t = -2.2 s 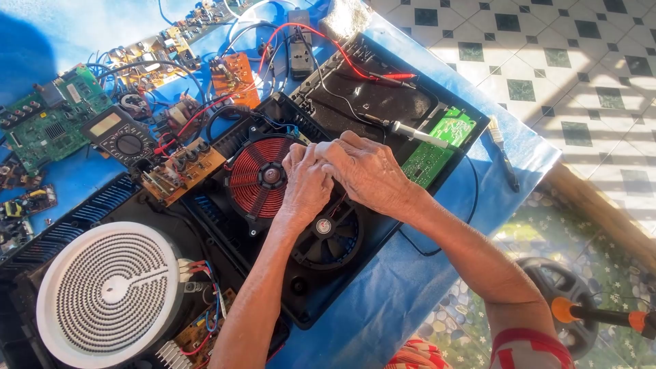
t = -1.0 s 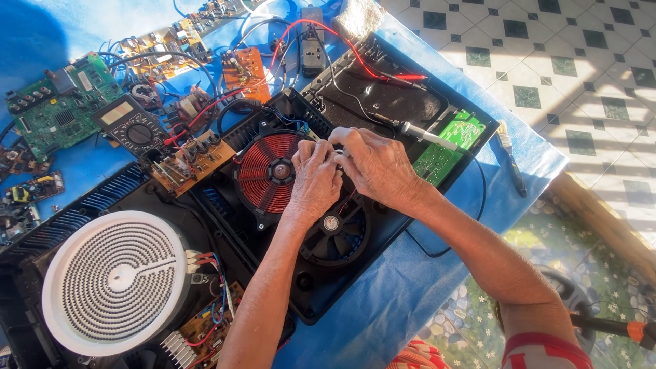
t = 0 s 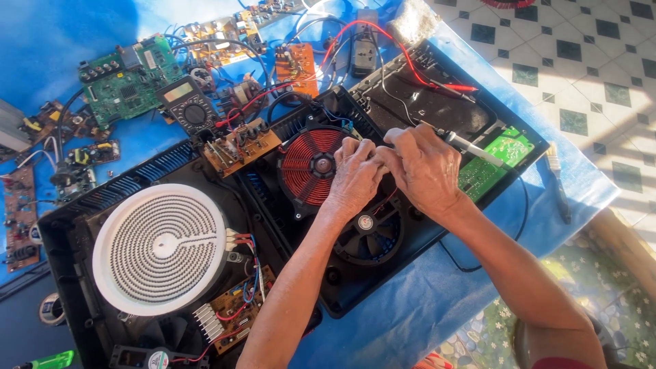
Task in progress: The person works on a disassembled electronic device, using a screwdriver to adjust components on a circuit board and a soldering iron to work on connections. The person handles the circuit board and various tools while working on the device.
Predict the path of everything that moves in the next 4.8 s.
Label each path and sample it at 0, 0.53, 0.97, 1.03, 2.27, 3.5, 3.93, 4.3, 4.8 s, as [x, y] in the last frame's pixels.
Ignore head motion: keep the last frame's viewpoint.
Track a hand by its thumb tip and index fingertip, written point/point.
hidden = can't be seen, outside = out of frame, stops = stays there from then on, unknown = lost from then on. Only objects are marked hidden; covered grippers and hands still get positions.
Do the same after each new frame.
right hand: [383, 146]/[391, 137] [371, 156]/[372, 146] [371, 148]/[363, 131] [373, 155]/[361, 139] unknown

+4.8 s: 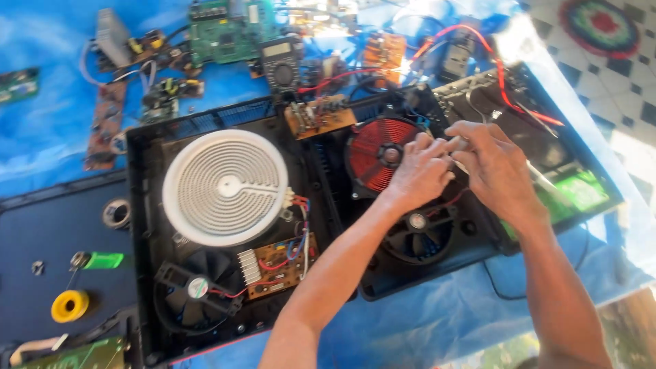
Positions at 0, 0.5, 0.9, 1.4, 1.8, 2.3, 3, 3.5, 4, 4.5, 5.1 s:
small screwdriver with brass-colored cap: hidden [475, 149] [481, 158] [465, 152] [488, 156] [474, 152] [467, 151] [505, 163] [511, 189] [481, 198] [506, 219]
white ribbon cable: [460, 165] hidden hidden hidden hidden [463, 170] [467, 168] [471, 167] [487, 178] [476, 173] [483, 175]
left hand: [447, 174]/[449, 164] [454, 185]/[451, 175] [450, 186]/[448, 179] [448, 189]/[450, 179] [448, 188]/[450, 180] [454, 180]/[452, 175] [459, 187]/[454, 179] [449, 183]/[450, 176] [448, 176]/[456, 172] stops
right hand: [460, 157]/[454, 128] [459, 157]/[462, 135] [461, 157]/[478, 152] [454, 157]/[462, 147] [465, 150]/[483, 141] [466, 160]/[475, 144] [457, 158]/[459, 146] [485, 155]/[503, 155] [499, 190]/[497, 177] [474, 189]/[476, 188] [471, 205]/[471, 198]

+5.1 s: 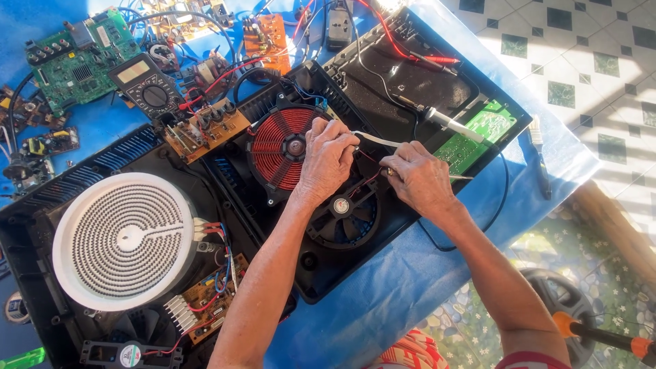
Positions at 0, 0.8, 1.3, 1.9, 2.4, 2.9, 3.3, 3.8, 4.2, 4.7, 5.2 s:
brown circuit board with heatsink and red wire: [206, 130] [206, 130] [209, 127] [198, 156] [244, 220] [270, 229] [267, 231] [248, 225] [235, 237] [252, 228] [245, 219]
small screwdriver with brass-colored cap: [422, 174] [410, 205] [417, 209] [421, 203] [357, 196] [329, 208] [322, 203] [299, 189] [299, 172] [292, 183] [318, 169]
white ribbon cable: [382, 140] [376, 155] stops
left hand: [352, 146]/[358, 145] [121, 155]/[115, 132] [208, 153]/[176, 111] [191, 168]/[159, 144] [232, 241]/[201, 204] [266, 256]/[236, 216] [267, 267]/[229, 222] [254, 264]/[210, 219] [172, 273]/[201, 283] [260, 262]/[229, 208] [251, 252]/[222, 200]
right hand: [388, 170]/[385, 163] [371, 191]/[369, 178] [377, 192]/[377, 182] [376, 197]/[379, 176] [314, 197]/[308, 175] [297, 211]/[287, 199] [296, 212]/[290, 199] [275, 202]/[271, 187] [266, 177]/[255, 174] [264, 189]/[266, 190] [267, 199]/[266, 188]

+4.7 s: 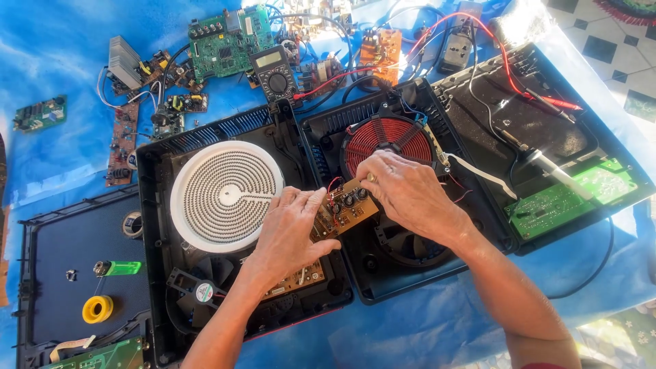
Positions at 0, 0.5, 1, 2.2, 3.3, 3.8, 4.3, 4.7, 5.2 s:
brown circuit board with heatsink and red wire: [341, 210] [335, 203] [334, 201] [324, 205] [328, 208] [326, 209] [329, 211] stops
small screwdriver with brass-colored cap: [390, 179] [411, 176] [408, 178] [366, 174] [360, 175] [359, 176] [352, 177] [370, 165] [359, 175]
left hand: [337, 244]/[323, 189] [331, 233]/[321, 181] [329, 231]/[318, 178] [325, 231]/[314, 178] [326, 236]/[317, 176] [320, 235]/[317, 177] [322, 235]/[316, 178] [320, 236]/[313, 181] [325, 234]/[315, 194]
right hand: [365, 179]/[365, 180] [358, 190]/[359, 181] [359, 189]/[361, 180] [329, 191]/[330, 188] [317, 190]/[328, 195] [319, 187]/[328, 189] [312, 189]/[324, 191] [331, 171]/[336, 180] [325, 183]/[326, 192]

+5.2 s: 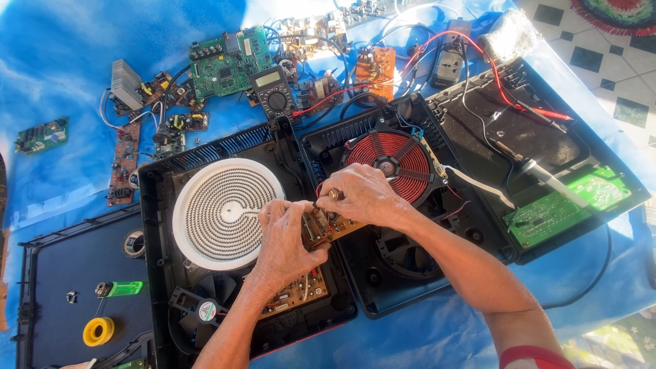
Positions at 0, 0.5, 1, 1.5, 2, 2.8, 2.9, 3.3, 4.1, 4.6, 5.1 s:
brown circuit board with heatsink and red wire: [331, 222] [335, 224] [330, 226] [335, 218] [336, 221] [309, 227] [310, 228] [311, 230] [314, 228] stops
small screwdriver with brass-colored cap: [357, 189] [357, 188] [360, 189] [364, 174] [357, 184] [336, 194] [338, 193] [340, 194] [338, 194] [340, 193] [337, 198]
left hand: [325, 248]/[314, 208] [325, 251]/[315, 214] [324, 252]/[315, 213] [322, 249]/[312, 214] [321, 251]/[313, 215] [294, 253]/[290, 216] [289, 231]/[292, 217] [292, 218]/[296, 220] [298, 218]/[298, 221] [300, 210]/[302, 216] [301, 213]/[305, 217]
right hand: [323, 197]/[325, 206] [323, 201]/[330, 206] [322, 203]/[330, 210] [331, 185]/[333, 182] [330, 196]/[340, 198] [309, 202]/[314, 202] [308, 202]/[313, 200] [309, 202]/[290, 204] [307, 198]/[305, 203] stops

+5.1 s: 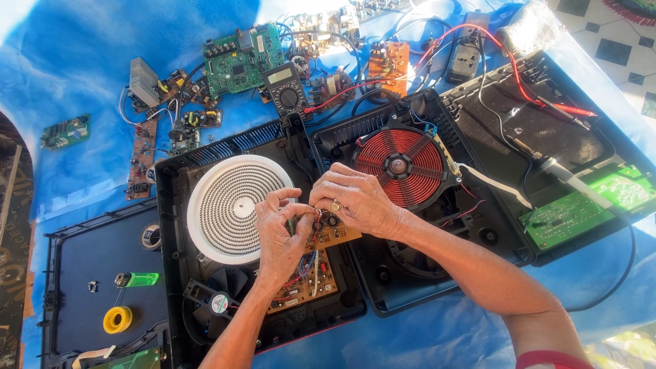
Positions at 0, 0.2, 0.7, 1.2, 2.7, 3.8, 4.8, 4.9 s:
left hand: [312, 212]/[316, 216] [313, 213]/[317, 216] [328, 225]/[314, 223] [328, 220]/[319, 223] [324, 217]/[327, 215] [315, 215]/[311, 222] [325, 220]/[323, 213] [326, 218]/[324, 213]

